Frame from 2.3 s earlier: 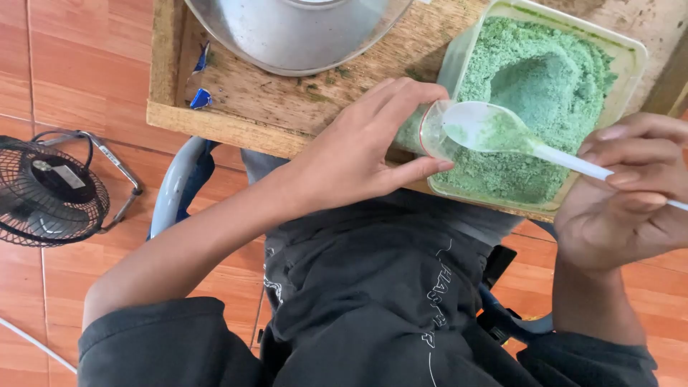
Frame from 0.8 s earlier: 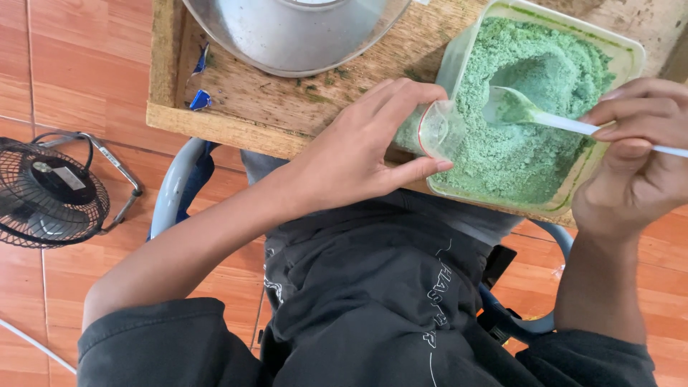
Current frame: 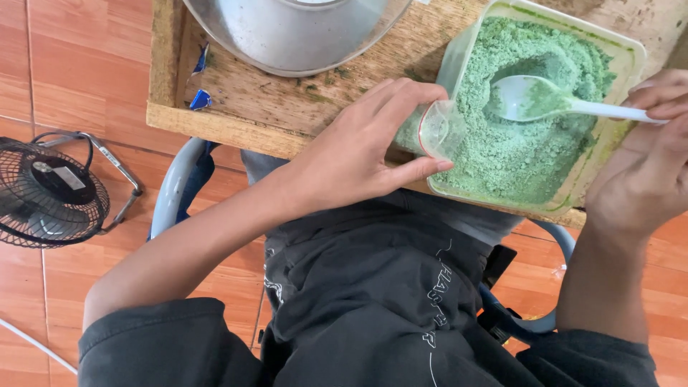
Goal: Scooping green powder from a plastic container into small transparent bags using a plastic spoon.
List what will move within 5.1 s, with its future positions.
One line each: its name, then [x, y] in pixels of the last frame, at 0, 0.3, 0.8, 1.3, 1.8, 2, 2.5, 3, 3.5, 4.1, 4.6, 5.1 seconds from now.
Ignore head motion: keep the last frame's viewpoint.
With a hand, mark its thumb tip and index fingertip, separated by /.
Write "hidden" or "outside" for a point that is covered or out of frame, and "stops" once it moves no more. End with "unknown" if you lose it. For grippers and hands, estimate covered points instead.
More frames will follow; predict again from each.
white plastic spoon: [578, 106] [585, 107] [587, 143] [552, 151] [592, 104] [559, 109] [547, 120] [568, 112] [590, 102] [605, 135] [535, 164] [544, 147]
right hand: outside/[649, 124] [687, 114]/[654, 127] outside/[662, 172] [673, 197]/[621, 182] [686, 120]/[665, 135] [648, 140]/[611, 130] [639, 140]/[599, 138] outside/[639, 127] outside/[661, 124] outside/[659, 161] [635, 218]/[595, 197] unknown

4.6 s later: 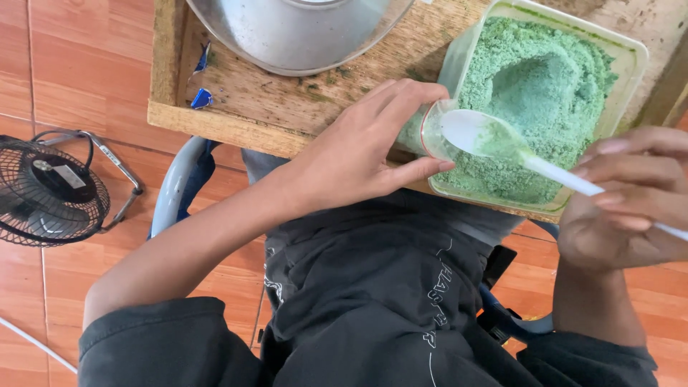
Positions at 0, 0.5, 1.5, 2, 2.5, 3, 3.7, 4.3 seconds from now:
white plastic spoon: [535, 163] [544, 146] [560, 115] [582, 102] [608, 108] [540, 167] [609, 104] [567, 112]

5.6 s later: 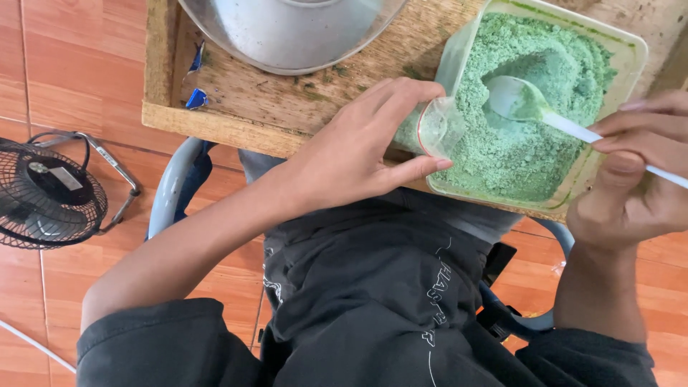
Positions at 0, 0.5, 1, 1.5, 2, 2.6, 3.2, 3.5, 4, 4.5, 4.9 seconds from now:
white plastic spoon: [557, 120] [561, 120] [558, 120] [547, 121] [589, 103] [592, 105] [586, 141] [530, 169] [532, 165] [603, 104] [559, 111]
right hand: [632, 161]/[598, 147] [620, 160]/[597, 145] [610, 159]/[592, 144] [634, 139]/[599, 138] outside/[661, 125] outside/[660, 128] outside/[657, 175] [624, 225]/[591, 208] [619, 222]/[590, 202] outside/[661, 128] [648, 132]/[613, 128]

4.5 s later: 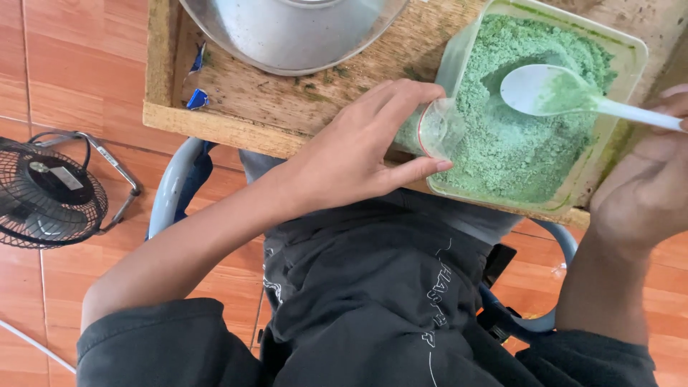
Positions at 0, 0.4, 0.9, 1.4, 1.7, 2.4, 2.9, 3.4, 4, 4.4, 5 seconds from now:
white plastic spoon: [602, 104] [557, 112] [564, 111] [580, 105] [597, 104] [546, 161] [571, 108] [558, 108] [563, 109] [573, 106] [601, 136]
right hand: outside/[660, 128] [646, 133]/[611, 129] [673, 124]/[629, 129] outside/[651, 128] outside/[665, 130] [650, 225]/[615, 203] [670, 141]/[634, 138] [643, 129]/[610, 128] [669, 124]/[626, 127] [681, 121]/[646, 131] outside/[659, 164]

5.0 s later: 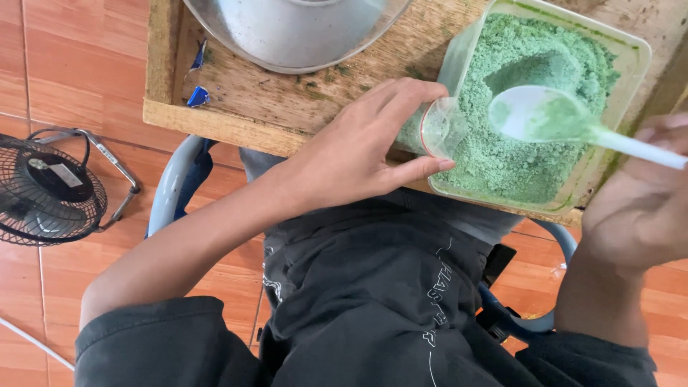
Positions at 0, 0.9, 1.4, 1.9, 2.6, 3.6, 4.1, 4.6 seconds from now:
white plastic spoon: [604, 137] [574, 122] [556, 114] [567, 111] [603, 131] [583, 116] [573, 108] [551, 117]
small transparent zip bag: [433, 127] [433, 128] [432, 128] [434, 129] [434, 127] [417, 131] [374, 122] [384, 115]
left hand: [446, 165]/[445, 98] [445, 166]/[447, 100] [445, 166]/[446, 100] [447, 167]/[447, 100] [446, 167]/[448, 98] [446, 167]/[431, 105] [416, 129]/[404, 112] [422, 159]/[404, 98]

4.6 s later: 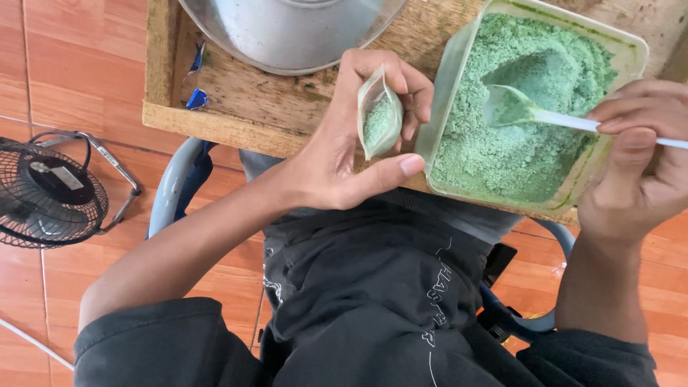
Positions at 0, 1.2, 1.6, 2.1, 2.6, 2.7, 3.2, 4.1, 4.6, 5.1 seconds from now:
white plastic spoon: [548, 116] hidden [515, 179] [502, 182] [598, 121] [574, 113] [545, 121] [575, 105] [596, 105] [561, 156]
small transparent zip bag: [380, 115] [428, 132] [429, 139] [427, 133] [430, 130] [429, 130] [431, 131] [432, 133] stops
left hand: [418, 159]/[399, 98] [444, 167]/[433, 104] [447, 169]/[446, 111] [447, 153]/[441, 118] [446, 158]/[440, 110] [446, 158]/[440, 110] [447, 160]/[440, 111] [445, 162]/[442, 111] stops

